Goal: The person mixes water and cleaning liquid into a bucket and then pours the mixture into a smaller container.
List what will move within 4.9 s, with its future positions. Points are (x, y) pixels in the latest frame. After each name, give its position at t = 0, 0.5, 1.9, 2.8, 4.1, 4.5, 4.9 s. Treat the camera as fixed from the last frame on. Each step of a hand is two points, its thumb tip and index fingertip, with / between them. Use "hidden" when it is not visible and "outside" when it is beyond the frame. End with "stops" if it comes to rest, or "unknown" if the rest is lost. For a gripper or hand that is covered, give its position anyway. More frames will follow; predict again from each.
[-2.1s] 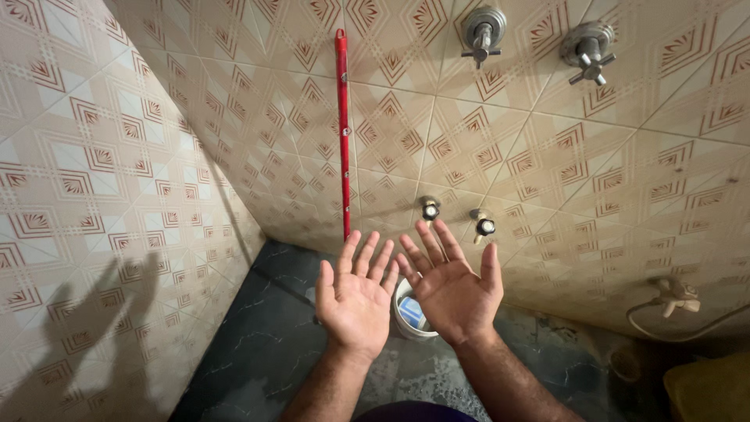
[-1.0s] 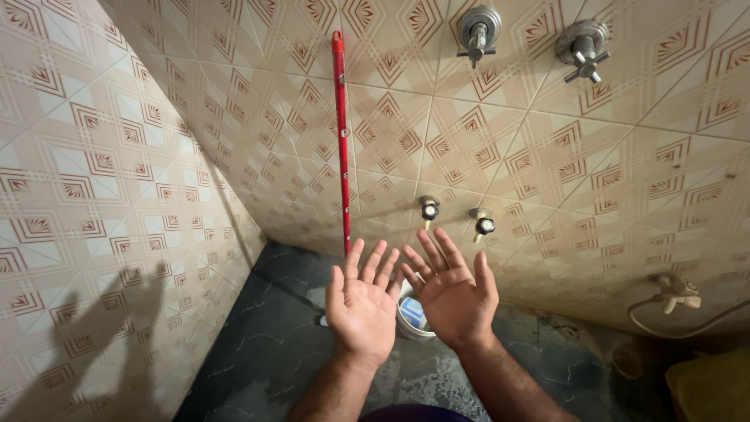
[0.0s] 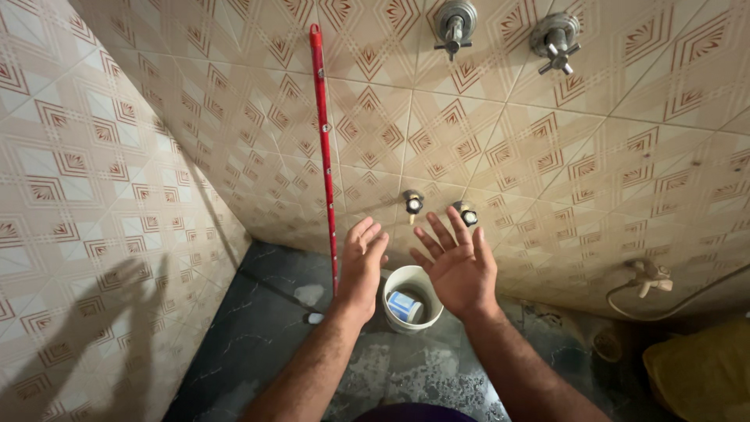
black tap knob with white center: (414, 205) (414, 205) (412, 210) (416, 220) stops
left hand: (382, 235)/(371, 218) (390, 246)/(376, 232) (410, 230)/(417, 210) (411, 222)/(422, 207) (430, 218)/(417, 210) (425, 224)/(412, 210) (418, 247)/(403, 232)
right hand: (481, 229)/(447, 207) (472, 225)/(449, 211) (433, 283)/(438, 281) (425, 234)/(435, 216) (428, 292)/(438, 282) (421, 306)/(427, 296) (424, 312)/(434, 303)

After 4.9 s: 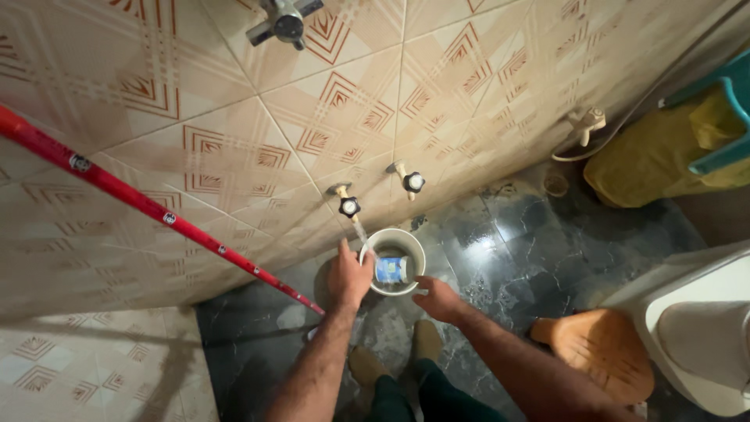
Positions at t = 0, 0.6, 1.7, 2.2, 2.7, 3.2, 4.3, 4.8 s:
left hand: (370, 251)/(344, 239) (399, 310)/(378, 294) (411, 320)/(385, 305) (406, 303)/(385, 291) (369, 285)/(368, 280) (340, 307)/(347, 307) (355, 314)/(361, 309) (396, 313)/(393, 306)
right hand: (414, 297)/(417, 278) (434, 305)/(435, 285) (452, 306)/(453, 288) (440, 306)/(436, 285) (414, 298)/(409, 276) (386, 335)/(391, 312) (381, 343)/(386, 317) (439, 348)/(436, 324)

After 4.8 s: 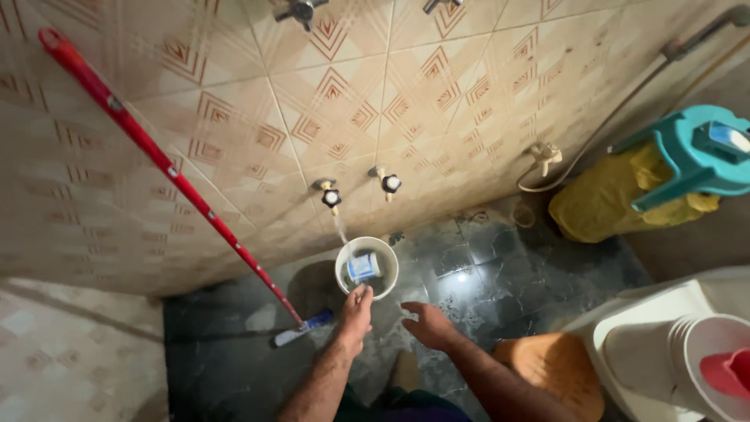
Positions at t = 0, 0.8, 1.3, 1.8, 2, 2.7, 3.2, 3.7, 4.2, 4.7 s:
small white tub with blue label: (363, 267) (363, 267) (358, 269) (361, 270) (367, 264) (362, 282) (364, 284) (371, 273) (375, 257) (416, 283)
left hand: (369, 289)/(366, 287) (362, 278)/(359, 276) (351, 272)/(352, 272) (346, 272)/(349, 273) (344, 274)/(346, 275) (349, 283)/(347, 284) (349, 284)/(346, 284) (351, 284)/(348, 281) (351, 257)/(350, 256) (353, 249)/(351, 246)
right hand: (406, 323)/(404, 304) (382, 291)/(383, 276) (364, 282)/(370, 273) (364, 287)/(362, 277) (366, 286)/(367, 279) (375, 276)/(376, 276) (379, 275)/(375, 275) (377, 289)/(377, 284) (380, 279)/(377, 274) (418, 311)/(420, 303)

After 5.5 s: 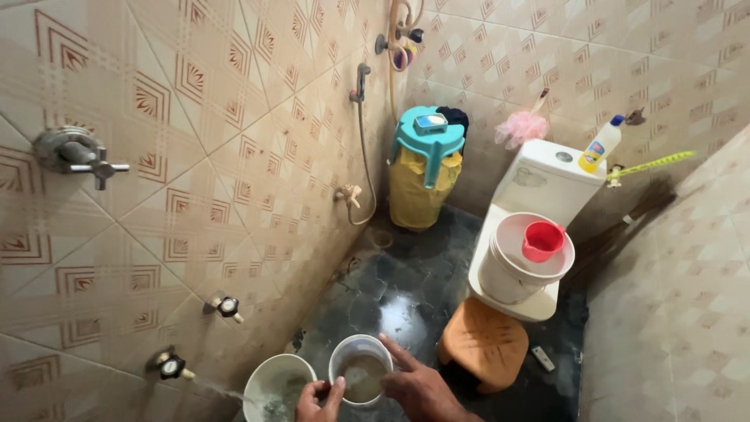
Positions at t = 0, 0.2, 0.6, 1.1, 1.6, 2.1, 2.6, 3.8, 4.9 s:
small white tub with blue label: (360, 370) (396, 351) (448, 336) (396, 357) (333, 351) (377, 277) (426, 187) (553, 94) (570, 85)
plastic bottle of yellow cleaner: (600, 147) (600, 147) (600, 147) (600, 147) (600, 147) (600, 147) (600, 147) (600, 147) (615, 99)
blue bottle cap: (618, 120) (618, 120) (618, 120) (618, 120) (618, 120) (618, 120) (618, 120) (618, 120) (637, 79)
left hand: (341, 379)/(334, 381) (371, 363)/(363, 368) (418, 347)/(414, 351) (371, 372)/(370, 377) (321, 372)/(324, 378) (363, 292)/(363, 302) (414, 204)/(410, 211) (490, 147)/(482, 145) (501, 133)/(491, 133)
right hand: (389, 383)/(378, 344) (427, 368)/(414, 347) (481, 364)/(472, 309) (434, 382)/(414, 324) (359, 382)/(344, 330) (394, 306)/(394, 263) (439, 211)/(442, 194) (546, 106)/(558, 103) (624, 90)/(645, 92)

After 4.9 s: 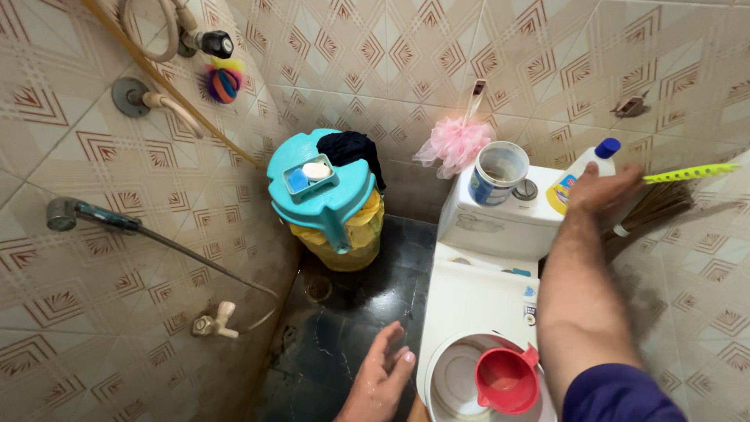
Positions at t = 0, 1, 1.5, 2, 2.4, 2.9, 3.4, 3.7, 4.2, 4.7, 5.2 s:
plastic bottle of yellow cleaner: (578, 181) (510, 254) outside outside outside outside outside outside outside outside outside
blue bottle cap: (607, 148) (523, 233) outside outside outside hidden outside hidden outside outside hidden
left hand: (408, 355)/(395, 325) (383, 385)/(364, 344) outside outside outside unknown
right hand: (590, 167)/(624, 170) (497, 260)/(521, 242) outside outside outside outside outside outside outside outside outside

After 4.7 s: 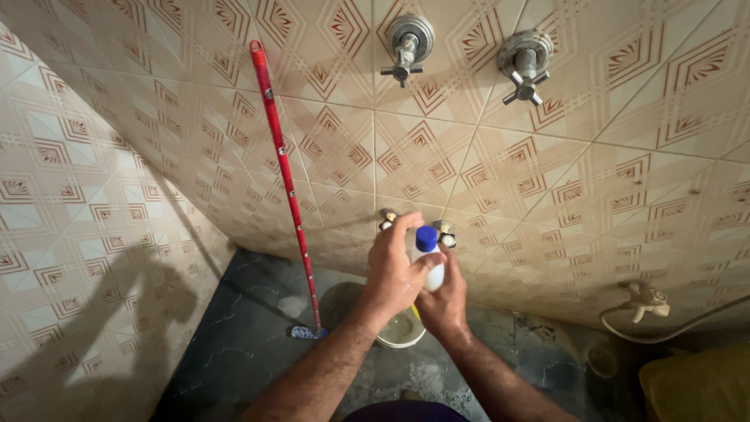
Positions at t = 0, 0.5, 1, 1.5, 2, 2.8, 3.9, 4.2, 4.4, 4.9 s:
plastic bottle of yellow cleaner: (430, 275) (434, 276) (436, 274) (437, 278) (436, 276) (437, 277) (439, 276) (442, 274) stops
blue bottle cap: (427, 238) (430, 234) (436, 233) (430, 239) (430, 235) (433, 232) (423, 226) (407, 231) (400, 240) (406, 250)
left hand: (439, 256)/(420, 219) (440, 247)/(423, 225) (427, 243)/(428, 199) (451, 244)/(420, 231) (442, 250)/(434, 222) (431, 243)/(433, 210) (433, 237)/(428, 214) (413, 239)/(407, 221) (408, 246)/(401, 230) (414, 257)/(406, 239)
right hand: (409, 275)/(433, 245) (417, 278)/(433, 245) (421, 279)/(436, 244) (420, 283)/(430, 251) (421, 282)/(431, 249) (422, 282)/(437, 251) (428, 285)/(439, 255) stops

